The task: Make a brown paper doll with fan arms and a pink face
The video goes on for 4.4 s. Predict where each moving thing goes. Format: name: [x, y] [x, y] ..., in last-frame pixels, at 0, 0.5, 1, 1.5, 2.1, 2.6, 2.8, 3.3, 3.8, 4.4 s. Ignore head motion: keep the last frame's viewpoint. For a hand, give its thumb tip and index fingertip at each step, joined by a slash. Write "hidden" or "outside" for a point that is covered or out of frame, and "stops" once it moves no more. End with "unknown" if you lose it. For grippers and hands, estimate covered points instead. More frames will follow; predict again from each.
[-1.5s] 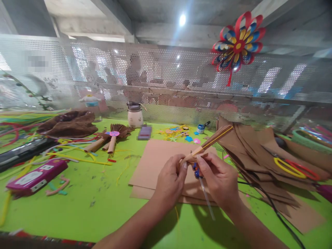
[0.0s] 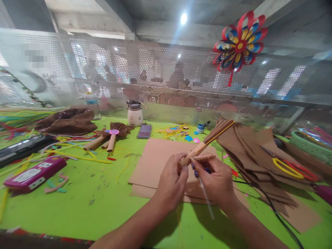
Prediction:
brown paper tube doll body with pleated top: [202, 145] [202, 147] [201, 147] [201, 149] [201, 147] [201, 148] [201, 148] [195, 144] [201, 148] [200, 147]
small pleated brown paper fan arm: [204, 158] [203, 159] [200, 159] [201, 159] [200, 157] [199, 155] [200, 155] [185, 145] [189, 147] [190, 145]
left hand: [185, 167]/[188, 157] [185, 166]/[188, 158] [186, 164]/[187, 160] [186, 165]/[188, 161] [186, 163]/[187, 160] [186, 164]/[187, 161] [187, 164]/[188, 162] [184, 160]/[186, 161] [186, 162]/[190, 167] [191, 163]/[199, 173]
right hand: [194, 163]/[194, 163] [194, 163]/[193, 164] [194, 163]/[193, 163] [192, 164]/[193, 164] [192, 162]/[193, 163] [192, 161]/[193, 164] [191, 161]/[192, 162] [204, 151]/[202, 155] [203, 153]/[197, 153] [200, 155]/[194, 157]

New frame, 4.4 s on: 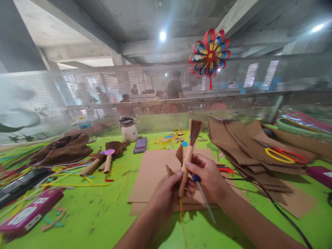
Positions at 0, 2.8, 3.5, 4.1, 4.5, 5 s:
brown paper tube doll body with pleated top: [189, 154] [169, 148] [175, 150] stops
blue hot glue gun: [196, 177] [203, 159] [207, 159] stops
small pleated brown paper fan arm: [180, 154] [162, 149] hidden hidden hidden hidden
small pleated brown paper fan arm: [170, 171] [160, 167] [164, 168] stops
left hand: [183, 171]/[192, 179] [169, 161]/[175, 164] [172, 165]/[184, 169] stops
right hand: [189, 162]/[186, 165] [202, 163]/[200, 166] [207, 163]/[204, 174] [207, 164]/[206, 177] stops

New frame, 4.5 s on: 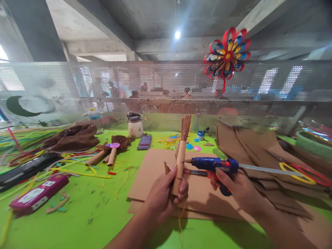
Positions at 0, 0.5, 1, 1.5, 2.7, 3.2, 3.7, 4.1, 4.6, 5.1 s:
brown paper tube doll body with pleated top: [182, 152] [181, 153] [182, 153] [182, 154] [183, 154] [181, 152] [171, 146] [172, 149] [173, 148] [186, 145]
blue hot glue gun: [216, 165] [215, 167] [216, 166] [216, 166] [217, 166] [217, 165] [203, 168] [199, 177] [197, 184] [216, 194]
small pleated brown paper fan arm: hidden hidden hidden hidden hidden hidden hidden [167, 148] [165, 149] [177, 152]
small pleated brown paper fan arm: [167, 169] [167, 169] [167, 169] [168, 168] [168, 169] [167, 167] [160, 164] [160, 164] [160, 167] hidden
left hand: [176, 167]/[187, 173] [177, 167]/[187, 174] [177, 168]/[184, 178] [176, 168]/[187, 176] [178, 168]/[188, 176] [176, 167]/[188, 173] [169, 160]/[179, 163] [170, 161]/[179, 165] [174, 163]/[179, 164] unknown
right hand: [216, 171]/[214, 184] [214, 172]/[215, 186] [215, 171]/[214, 184] [216, 172]/[214, 184] [217, 172]/[216, 185] [218, 172]/[217, 183] [206, 173]/[204, 171] [208, 182]/[199, 173] [192, 179]/[190, 183] [170, 181]/[169, 177]

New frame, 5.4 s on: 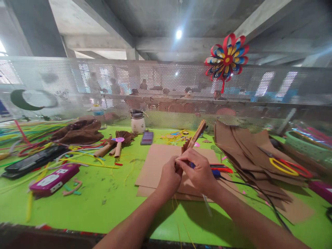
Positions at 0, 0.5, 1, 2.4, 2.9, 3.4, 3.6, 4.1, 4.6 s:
brown paper tube doll body with pleated top: [191, 143] [192, 149] [188, 145] [187, 137] [184, 141] [180, 139] [178, 137] [182, 139] [191, 142]
small pleated brown paper fan arm: [185, 147] hidden hidden [180, 140] [176, 144] [171, 142] [169, 140] [177, 141] [185, 144]
small pleated brown paper fan arm: hidden hidden [177, 165] [193, 158] [194, 160] [190, 159] [192, 155] [197, 152] [202, 151]
left hand: [182, 165]/[184, 162] [181, 167]/[184, 162] [181, 167]/[179, 152] [184, 157]/[185, 154] [186, 159]/[188, 161] [185, 161]/[183, 159] [185, 160]/[183, 158] [184, 158]/[189, 157] [190, 161]/[189, 165]
right hand: [180, 162]/[178, 164] [180, 164]/[180, 167] [182, 163]/[181, 166] [201, 151]/[203, 153] [200, 152]/[200, 149] [195, 155]/[193, 151] [190, 165]/[187, 156] [193, 160]/[189, 157] [197, 159]/[195, 158]

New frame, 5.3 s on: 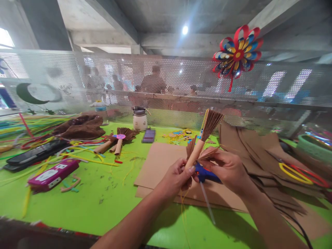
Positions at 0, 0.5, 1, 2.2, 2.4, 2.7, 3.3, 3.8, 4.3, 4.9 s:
small pleated brown paper fan arm: [191, 147] [190, 147] [189, 147] [186, 147] [186, 147] [185, 146] stops
small pleated brown paper fan arm: [209, 154] [208, 153] [207, 154] [202, 153] [201, 153] [200, 152] [202, 153] stops
left hand: [196, 166]/[192, 169] [196, 167]/[192, 171] [196, 166]/[191, 170] [191, 164]/[186, 171] [190, 163]/[185, 169] [188, 163]/[184, 169] [187, 164]/[183, 168] stops
right hand: [202, 163]/[199, 163] [202, 163]/[198, 163] [201, 162]/[199, 162] [195, 162]/[194, 159] [194, 162]/[193, 158] [201, 156]/[200, 150] [201, 154]/[200, 153] stops

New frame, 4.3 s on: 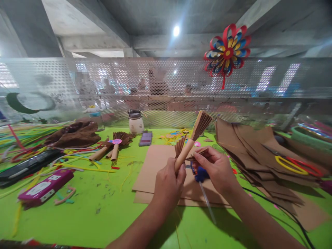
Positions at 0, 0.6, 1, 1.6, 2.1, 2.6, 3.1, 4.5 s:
brown paper tube doll body with pleated top: [190, 143] [190, 144] [190, 143] [179, 137] [179, 135] [177, 137] [175, 139] [191, 146]
small pleated brown paper fan arm: [179, 146] [180, 146] [179, 146] [170, 141] [169, 140] [169, 143] [168, 143] [181, 148]
small pleated brown paper fan arm: [198, 153] [199, 153] [198, 153] [187, 145] [186, 142] [185, 142] [183, 141] [200, 148]
left hand: [182, 166]/[180, 170] [183, 166]/[180, 169] [182, 166]/[179, 167] [177, 161]/[177, 163] [177, 159]/[177, 163] [179, 159]/[182, 161] [182, 159]/[182, 158] [193, 167]/[192, 167]
right hand: [196, 155]/[196, 155] [196, 155]/[196, 155] [196, 155]/[195, 155] [195, 153]/[192, 161] [187, 161]/[187, 167] [189, 161]/[188, 167] [182, 168]/[180, 172] [196, 155]/[196, 158]

